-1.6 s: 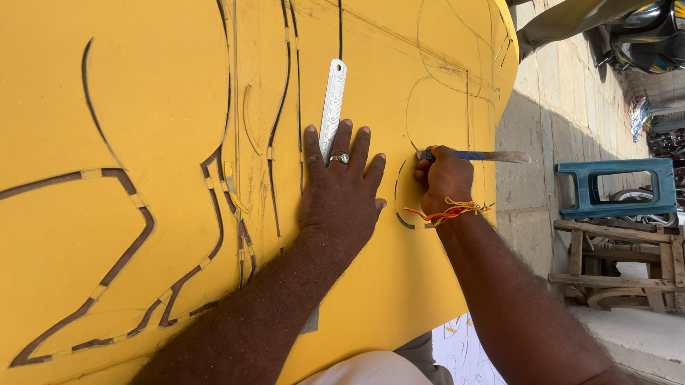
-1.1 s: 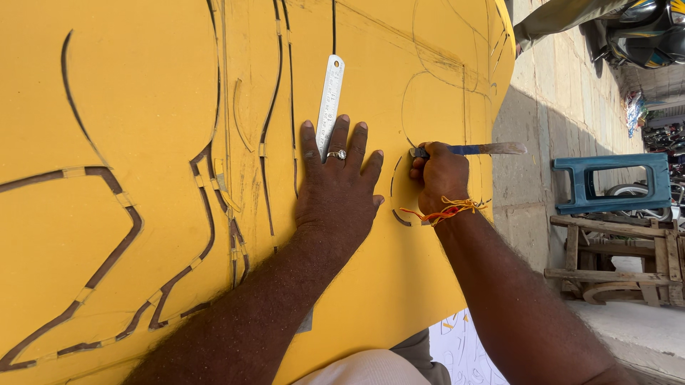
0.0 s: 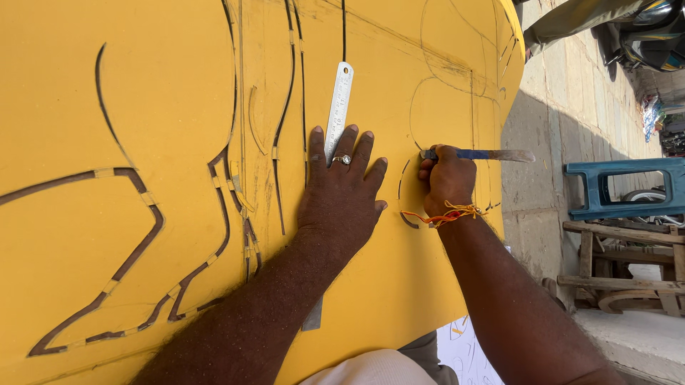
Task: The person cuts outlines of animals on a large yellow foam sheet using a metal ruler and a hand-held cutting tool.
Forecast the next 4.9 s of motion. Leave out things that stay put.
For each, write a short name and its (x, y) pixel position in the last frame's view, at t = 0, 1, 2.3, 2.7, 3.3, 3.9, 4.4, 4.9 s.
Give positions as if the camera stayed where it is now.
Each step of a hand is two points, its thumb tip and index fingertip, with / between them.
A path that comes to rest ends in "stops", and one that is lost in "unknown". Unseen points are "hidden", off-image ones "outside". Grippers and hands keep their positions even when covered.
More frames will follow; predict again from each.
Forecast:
metal cutting blade with blue grip: (477, 155) (479, 158) (463, 167) (464, 174) (450, 176) (450, 177) (447, 171) (437, 121)
left hand: (381, 205)/(377, 157) (381, 203)/(376, 158) (374, 202)/(371, 158) (382, 178)/(381, 141) (392, 140)/(386, 139) (359, 73)/(356, 35) (391, 169)/(388, 139) (386, 165)/(381, 138)
right hand: (440, 147)/(430, 152) (443, 149)/(433, 155) (429, 150)/(421, 149) (440, 148)/(431, 143) (435, 148)/(427, 139) (435, 149)/(429, 139) (431, 144)/(423, 135) (411, 125)/(397, 134)

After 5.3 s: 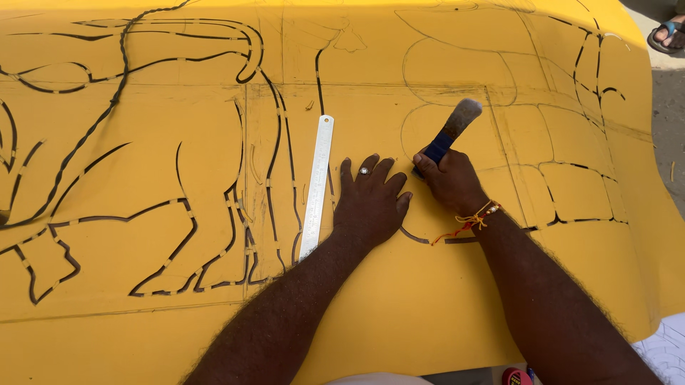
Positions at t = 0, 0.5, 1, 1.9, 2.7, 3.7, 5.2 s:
metal cutting blade with blue grip: (447, 136) (422, 129) (451, 140) (447, 142) (463, 148) (486, 154) (478, 248)
large yellow foam sheet: (316, 139) (316, 139) (316, 139) (316, 139) (316, 139) (316, 139) (290, 141)
left hand: (406, 197)/(398, 178) (404, 198)/(396, 179) (402, 198)/(394, 177) (403, 201)/(390, 176) (398, 187)/(397, 171) (310, 149)/(300, 128) outside
right hand: (414, 154)/(426, 175) (406, 159)/(422, 172) (416, 160)/(423, 175) (413, 160)/(419, 176) (422, 161)/(421, 171) (449, 151)/(441, 155) (468, 240)/(460, 215)

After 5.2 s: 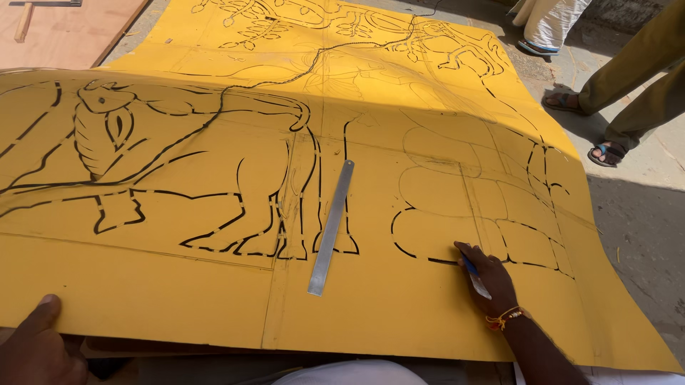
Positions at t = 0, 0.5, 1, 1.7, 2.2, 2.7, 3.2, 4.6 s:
metal cutting blade with blue grip: (473, 274) (454, 288) (441, 291) (450, 302) (466, 301) (468, 232) (447, 198) (434, 184)
large yellow foam sheet: (332, 171) (335, 170) (334, 179) (336, 191) stops
right hand: (465, 266)/(458, 245) (449, 276)/(440, 249) (439, 284)/(432, 251) (439, 281)/(436, 258) (443, 278)/(440, 255) (441, 226)/(432, 226) (422, 202)/(420, 211) (412, 196)/(413, 210)

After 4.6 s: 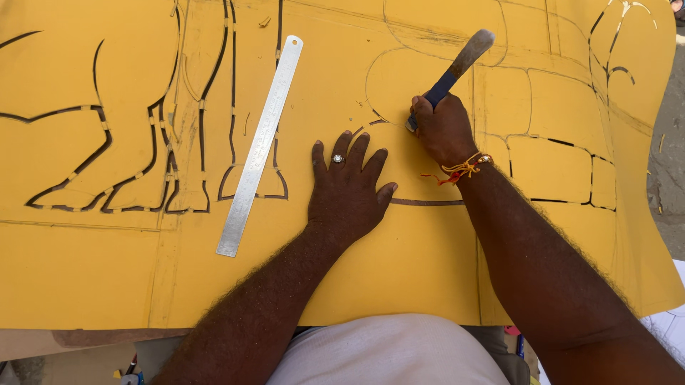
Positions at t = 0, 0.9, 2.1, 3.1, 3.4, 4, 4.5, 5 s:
metal cutting blade with blue grip: (449, 79) (447, 82) (478, 96) (551, 107) (555, 106) (543, 109) stops
right hand: (415, 98)/(415, 119) (415, 105)/(420, 126) (439, 107)/(435, 124) (511, 112)/(503, 124) (516, 110)/(507, 124) (504, 117)/(494, 130) (501, 117)/(492, 131) (499, 114)/(491, 127)

